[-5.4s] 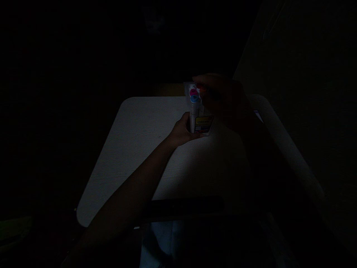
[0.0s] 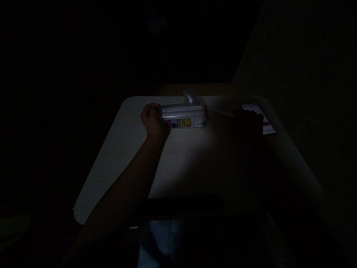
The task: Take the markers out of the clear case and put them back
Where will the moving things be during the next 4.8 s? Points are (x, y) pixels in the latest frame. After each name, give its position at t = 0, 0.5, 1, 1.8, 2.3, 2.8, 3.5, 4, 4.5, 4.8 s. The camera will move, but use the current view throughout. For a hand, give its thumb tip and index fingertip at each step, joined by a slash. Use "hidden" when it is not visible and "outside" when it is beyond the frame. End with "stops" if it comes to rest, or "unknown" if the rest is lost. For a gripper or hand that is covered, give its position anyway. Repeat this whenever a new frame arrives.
white marker: hidden hidden hidden (206, 121) (206, 122) (231, 113) (224, 115) stops
right hand: (237, 118)/(234, 116) (223, 119)/(219, 108) (205, 121)/(200, 118) (210, 121)/(205, 117) (214, 123)/(207, 119) (246, 115)/(238, 112) (230, 121)/(229, 118) (231, 120)/(229, 116) (219, 119)/(215, 110) (206, 127)/(200, 118)

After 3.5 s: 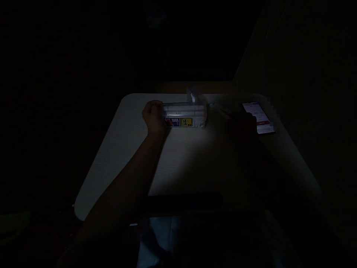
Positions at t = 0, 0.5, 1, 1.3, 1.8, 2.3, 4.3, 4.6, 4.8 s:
white marker: hidden hidden hidden hidden hidden (210, 120) hidden (223, 112) (223, 112)
right hand: (230, 119)/(229, 116) (231, 119)/(229, 114) (219, 117)/(216, 108) (207, 125)/(200, 116) (206, 120)/(200, 116) (213, 121)/(208, 117) unknown

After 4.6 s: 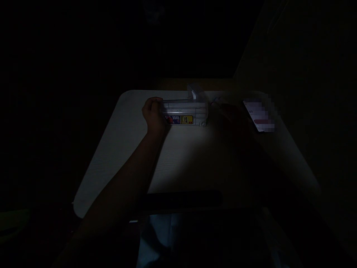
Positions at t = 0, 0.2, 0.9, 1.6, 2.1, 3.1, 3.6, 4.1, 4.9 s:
white marker: hidden hidden (206, 121) (209, 122) (207, 122) (232, 104) (225, 109) (221, 107) hidden
right hand: (218, 116)/(211, 105) (206, 124)/(199, 119) (210, 122)/(203, 118) (217, 120)/(210, 118) (214, 122)/(205, 119) (246, 110)/(242, 104) (235, 116)/(234, 114) (226, 119)/(222, 113) (212, 123)/(204, 119)

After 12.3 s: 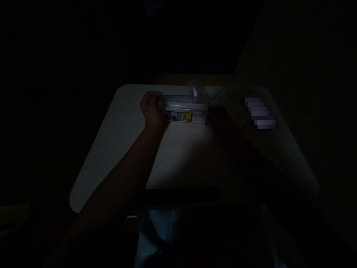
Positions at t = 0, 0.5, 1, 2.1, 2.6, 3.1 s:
white marker: (191, 109) (190, 111) (200, 114) (227, 104) (226, 106) (224, 108)
left hand: (155, 87)/(159, 97) (158, 91)/(161, 98) (159, 94)/(161, 98) (157, 88)/(159, 97) stops
right hand: (205, 118)/(199, 113) (204, 115)/(200, 114) (216, 113)/(206, 111) (241, 105)/(237, 101) unknown

